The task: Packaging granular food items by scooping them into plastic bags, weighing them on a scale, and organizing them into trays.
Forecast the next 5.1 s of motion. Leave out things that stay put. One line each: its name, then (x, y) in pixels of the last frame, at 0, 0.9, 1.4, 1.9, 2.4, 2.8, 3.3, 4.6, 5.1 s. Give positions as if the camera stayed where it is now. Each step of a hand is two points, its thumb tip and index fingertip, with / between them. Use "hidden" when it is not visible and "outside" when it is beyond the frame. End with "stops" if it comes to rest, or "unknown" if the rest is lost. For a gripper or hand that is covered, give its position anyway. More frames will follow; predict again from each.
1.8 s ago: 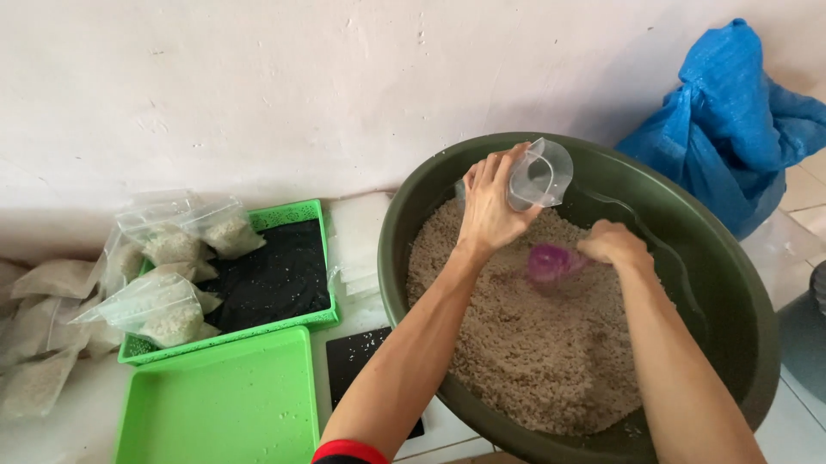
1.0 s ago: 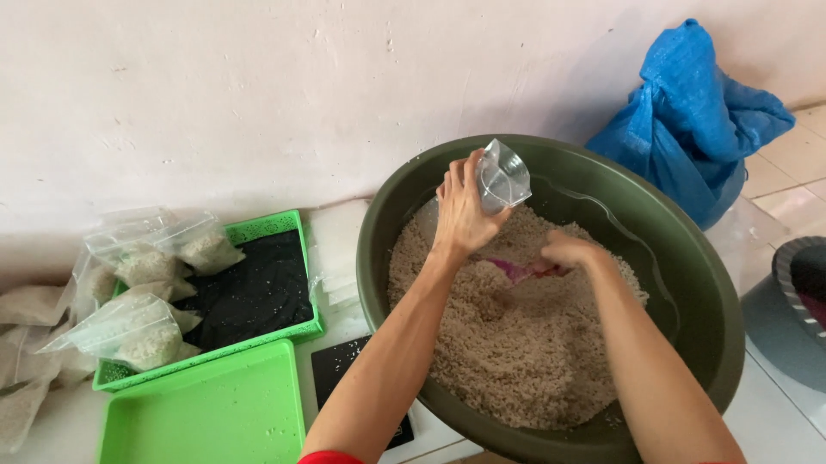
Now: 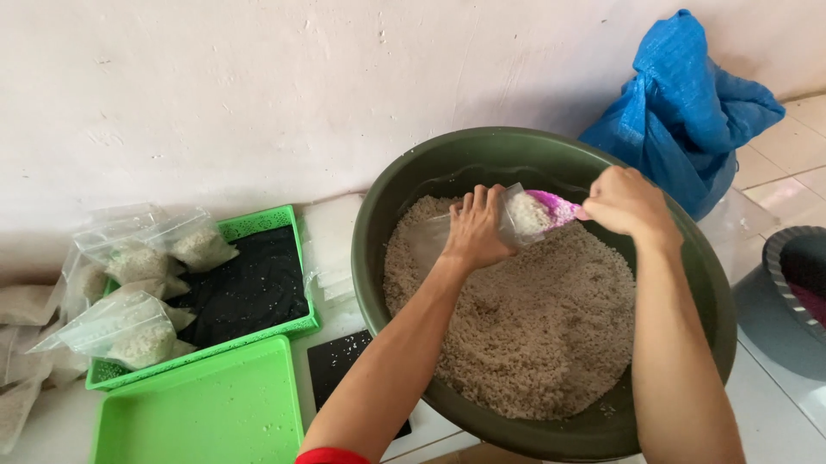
purple plastic scoop: (565, 210) (556, 219) (528, 269) (570, 225) (572, 192) (576, 156) (514, 242) (585, 180) (563, 162)
clear zip bag of grains: (514, 219) (498, 188) (485, 183) (498, 187) (508, 201) (502, 192) (482, 172) (505, 196) (500, 191)
left hand: (508, 249)/(499, 188) (515, 208)/(480, 159) (503, 204)/(471, 152) (508, 214)/(483, 160) (520, 235)/(492, 175) (515, 215)/(483, 172) (498, 185)/(462, 143) (512, 226)/(483, 170) (512, 215)/(483, 169)
right hand: (589, 215)/(605, 225) (557, 226)/(581, 226) (531, 262)/(537, 269) (606, 225)/(594, 230) (604, 201)/(600, 206) (596, 177)/(601, 175) (520, 245)/(539, 242) (609, 192)/(613, 199) (590, 182)/(595, 177)

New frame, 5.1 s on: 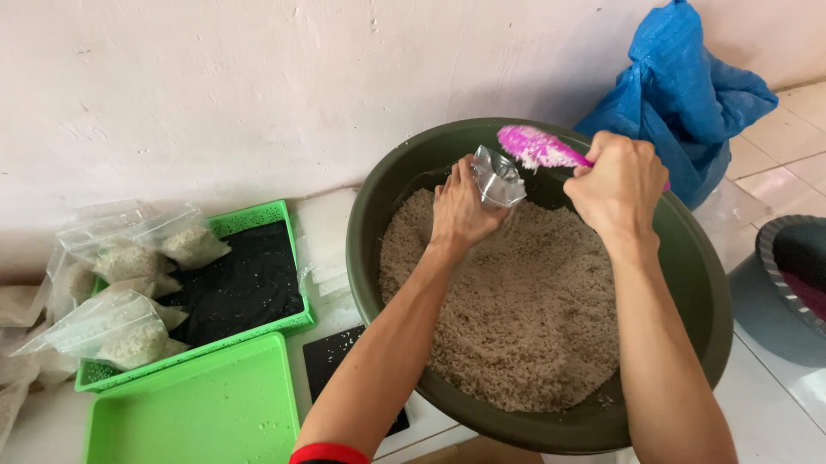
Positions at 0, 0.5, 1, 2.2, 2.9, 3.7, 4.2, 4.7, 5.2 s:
purple plastic scoop: (558, 153) (502, 225) (501, 250) (542, 157) (513, 263) stops
clear zip bag of grains: (494, 184) (468, 160) (460, 158) (494, 192) (487, 195) (550, 147) (546, 153) (555, 139) (501, 142)
left hand: (507, 208)/(478, 162) (488, 167)/(444, 129) (482, 164)/(433, 126) (505, 218)/(473, 172) (525, 189)/(489, 155) (507, 214)/(495, 200) (483, 184)/(481, 186) (489, 180)/(487, 183) (521, 198)/(473, 150)
right hand: (585, 173)/(590, 168) (512, 232)/(520, 234) (512, 248)/(515, 253) (571, 177)/(576, 177) (490, 262)/(479, 204) (508, 187)/(549, 150) (553, 188)/(542, 172) (571, 166)/(568, 166) (547, 165)/(543, 156)

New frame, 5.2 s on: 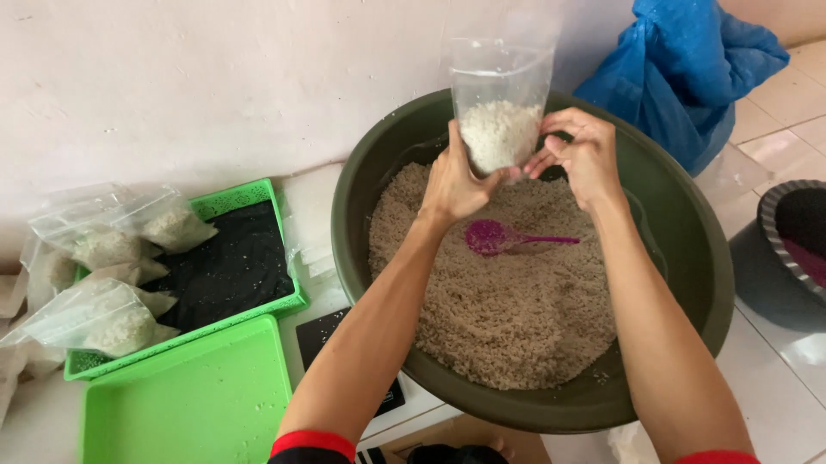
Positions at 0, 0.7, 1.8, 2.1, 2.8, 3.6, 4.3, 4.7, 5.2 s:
purple plastic scoop: (508, 238) (519, 214) (614, 167) (644, 140) (642, 118) (545, 245) stops
clear zip bag of grains: (499, 110) (473, 95) (506, 145) (512, 165) (514, 153) (524, 125) (467, 108) (242, 305) (333, 353)
left hand: (521, 171)/(470, 120) (499, 148)/(443, 108) (456, 194)/(462, 149) (464, 210)/(470, 166) (480, 208)/(471, 157) (520, 194)/(497, 116) (463, 183)/(411, 99) (249, 395)/(199, 320) (332, 390)/(300, 366)
right hand: (549, 135)/(544, 126) (533, 211)/(557, 213) (654, 170)/(654, 187) (696, 159)/(681, 165) (693, 151)/(667, 144) (507, 215)/(515, 160) (447, 206)/(435, 140) (229, 411)/(248, 357) (330, 395)/(337, 358)

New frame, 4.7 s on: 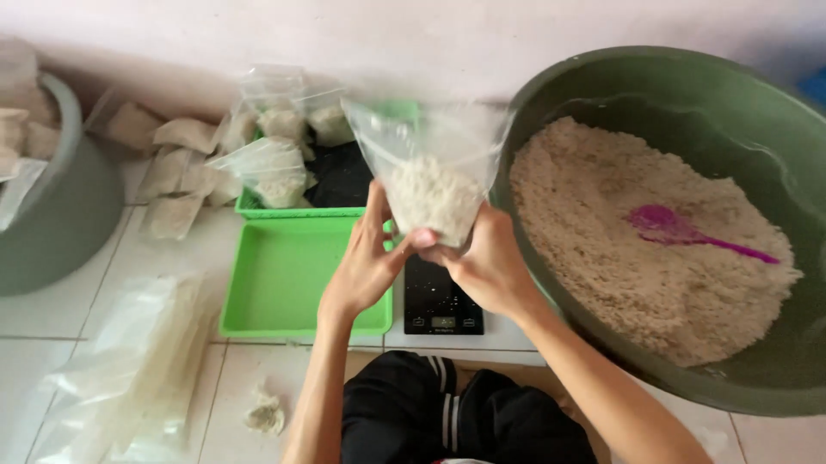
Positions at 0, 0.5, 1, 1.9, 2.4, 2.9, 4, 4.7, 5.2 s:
purple plastic scoop: (687, 233) (687, 233) (687, 233) (687, 233) (687, 233) (687, 233) (648, 209) outside (824, 154)
clear zip bag of grains: (431, 178) (443, 268) (451, 270) (448, 270) (447, 269) (444, 266) (440, 273) (634, 111) (674, 180)
left hand: (438, 237)/(402, 176) (443, 292)/(420, 265) (428, 291)/(416, 258) (395, 274)/(407, 263) (439, 297)/(403, 253) (470, 277)/(419, 250) (458, 296)/(420, 244) (599, 162)/(575, 61) (650, 217)/(630, 147)
right hand: (413, 248)/(436, 214) (432, 301)/(444, 275) (471, 306)/(469, 261) (460, 306)/(462, 258) (479, 319)/(488, 280) (751, 225)/(721, 207) (685, 210)/(674, 210) outside outside

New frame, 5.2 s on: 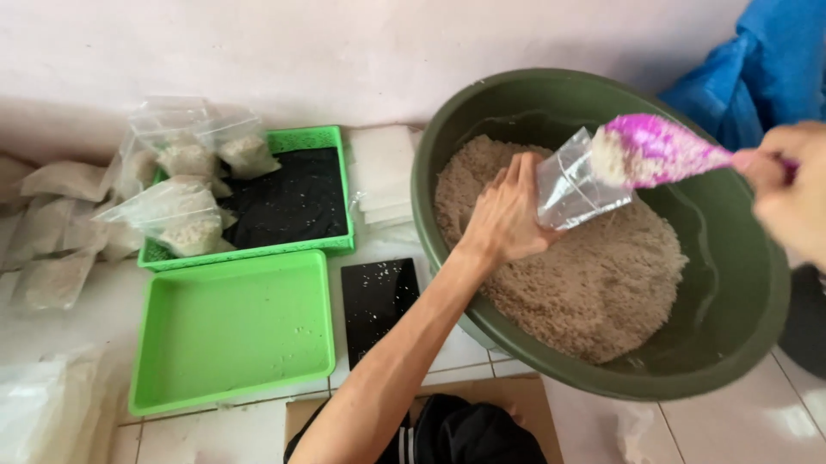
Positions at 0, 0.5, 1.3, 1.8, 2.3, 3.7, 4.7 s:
purple plastic scoop: (684, 155) (716, 149) (555, 249) stops
clear zip bag of grains: (576, 184) (566, 169) (350, 288) (391, 296) (390, 293) (390, 291) (382, 309)
left hand: (561, 223)/(537, 160) (551, 218)/(523, 149) (375, 302)/(324, 278) (404, 336)/(359, 284) (338, 313)/(345, 284) (348, 317)/(350, 289) (360, 302)/(355, 297)
right hand: (753, 165)/(759, 176) (765, 174)/(760, 176) (357, 365)/(378, 300) (390, 322)/(392, 302) (399, 335)/(403, 302) (395, 334)/(405, 294) (399, 300)/(402, 300)

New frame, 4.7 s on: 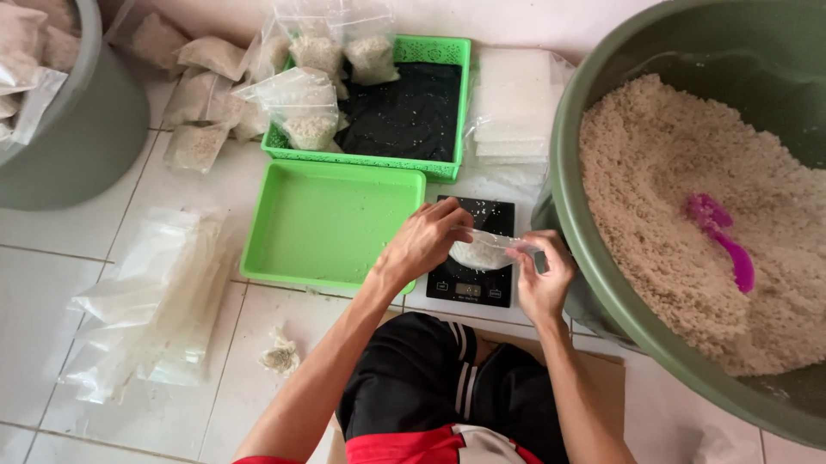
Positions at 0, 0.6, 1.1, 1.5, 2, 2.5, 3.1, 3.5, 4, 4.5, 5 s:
clear zip bag of grains: (483, 250) (489, 253) (491, 253) (496, 253) (503, 257) (496, 256) (426, 131) (364, 55) (357, 71) stops
left hand: (470, 237)/(467, 231) (480, 243)/(477, 234) (485, 246)/(482, 233) (488, 246)/(491, 235) (484, 239)/(499, 235) (487, 244)/(493, 231) (404, 85)/(423, 82) (347, 42)/(354, 39) (403, 66)/(407, 22) (516, 147)/(504, 116) (511, 134)/(499, 134)
right hand: (509, 246)/(515, 246) (506, 241)/(511, 251) (502, 239)/(507, 249) (504, 237)/(506, 247) (510, 239)/(503, 250) (513, 243)/(516, 257) (473, 302)/(480, 276) (464, 315)/(458, 285) (460, 310)/(453, 284) stops

